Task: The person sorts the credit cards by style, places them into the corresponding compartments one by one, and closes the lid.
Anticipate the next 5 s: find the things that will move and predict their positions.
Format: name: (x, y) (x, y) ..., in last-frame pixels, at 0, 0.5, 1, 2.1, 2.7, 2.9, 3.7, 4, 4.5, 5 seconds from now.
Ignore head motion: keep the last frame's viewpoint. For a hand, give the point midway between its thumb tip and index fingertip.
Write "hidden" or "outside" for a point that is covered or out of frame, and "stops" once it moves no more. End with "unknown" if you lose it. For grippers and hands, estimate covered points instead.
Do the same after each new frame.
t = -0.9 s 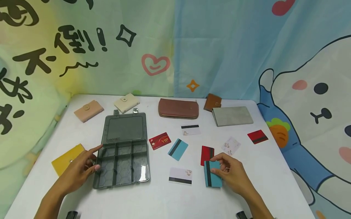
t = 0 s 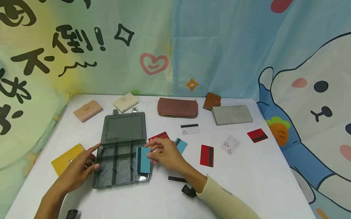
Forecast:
blue card with black stripe: (143, 160) (140, 168) stops
red VIP card: (158, 136) (158, 136) (157, 141) (150, 132) (123, 162) (123, 170) stops
white floral card with black stripe: (190, 129) (190, 129) (190, 129) (190, 129) (190, 129) (190, 129) (190, 129) (188, 129) (183, 127) (155, 137)
right hand: (151, 150) (149, 147) (159, 139) (154, 125) (130, 153) (130, 155) (182, 127) (190, 128) (187, 120) (161, 128)

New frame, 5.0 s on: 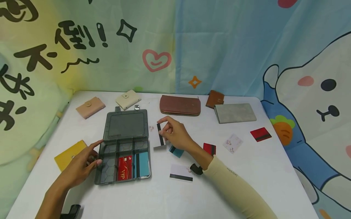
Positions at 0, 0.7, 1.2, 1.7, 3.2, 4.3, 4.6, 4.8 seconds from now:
white floral card with black stripe: (157, 135) (111, 161) (107, 170) stops
red card with black stripe: (261, 134) (261, 134) (261, 134) (261, 134) (260, 134) (253, 132) (220, 134) (198, 139)
right hand: (163, 126) (121, 151) (118, 160) (138, 150) (264, 133) (260, 127) (229, 127) (207, 130)

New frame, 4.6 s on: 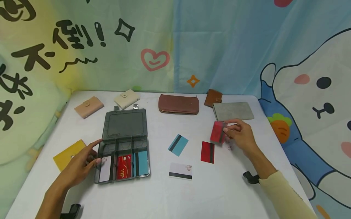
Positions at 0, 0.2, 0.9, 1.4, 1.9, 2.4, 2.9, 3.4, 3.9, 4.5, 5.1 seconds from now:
red card with black stripe: (219, 132) (196, 137) (132, 158) (125, 167) stops
blue card with black stripe: (178, 145) (178, 145) (178, 145) (178, 145) (177, 145) (176, 148) (166, 143) (144, 156) (142, 164) (143, 167) (143, 167)
right hand: (228, 125) (206, 129) (141, 146) (141, 147) (174, 142) (178, 147) (168, 134) (151, 145) (147, 151) (172, 157) (177, 169)

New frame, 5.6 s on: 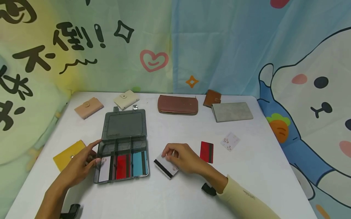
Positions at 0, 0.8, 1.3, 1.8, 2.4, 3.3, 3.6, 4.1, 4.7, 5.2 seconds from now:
white floral card with black stripe: (167, 165) (117, 162) (107, 168) (107, 168) (107, 168) (107, 168) (107, 168) (107, 168) (107, 168) hidden
white floral card: (230, 141) (230, 141) (230, 141) (230, 141) (229, 141) (222, 139) (207, 135) (165, 148) (115, 163) (107, 167)
right hand: (169, 156) (127, 153) (122, 158) (169, 145) (224, 138) (229, 133) (214, 128) (173, 139) (125, 151) (127, 149)

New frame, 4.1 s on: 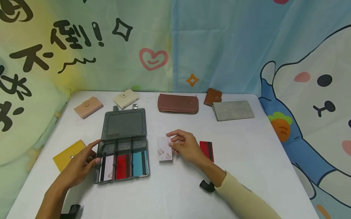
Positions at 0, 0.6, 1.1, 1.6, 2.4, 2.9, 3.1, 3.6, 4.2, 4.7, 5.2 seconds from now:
white floral card: (165, 148) (114, 164) (107, 168) (107, 168) (107, 168) (107, 168) (107, 168) (107, 168) (107, 168) (107, 168) hidden
red card with black stripe: (207, 150) (207, 150) (207, 150) (207, 150) (193, 152) (158, 158) (141, 160) (125, 165) (125, 165) (125, 165) hidden
gray plastic compartment box with lid: (123, 150) (123, 150) (123, 150) (123, 150) (123, 150) (123, 150) (123, 150) (123, 150) (125, 149) (126, 158) (127, 158)
left hand: (108, 148) (108, 148) (109, 148) (109, 147) (108, 148) (108, 148) (108, 148) (108, 148) (108, 153) (100, 147) (117, 156)
right hand: (173, 139) (124, 151) (126, 149) (184, 144) (199, 145) (164, 148) (149, 149) (137, 144) (148, 119) (152, 126) (141, 167)

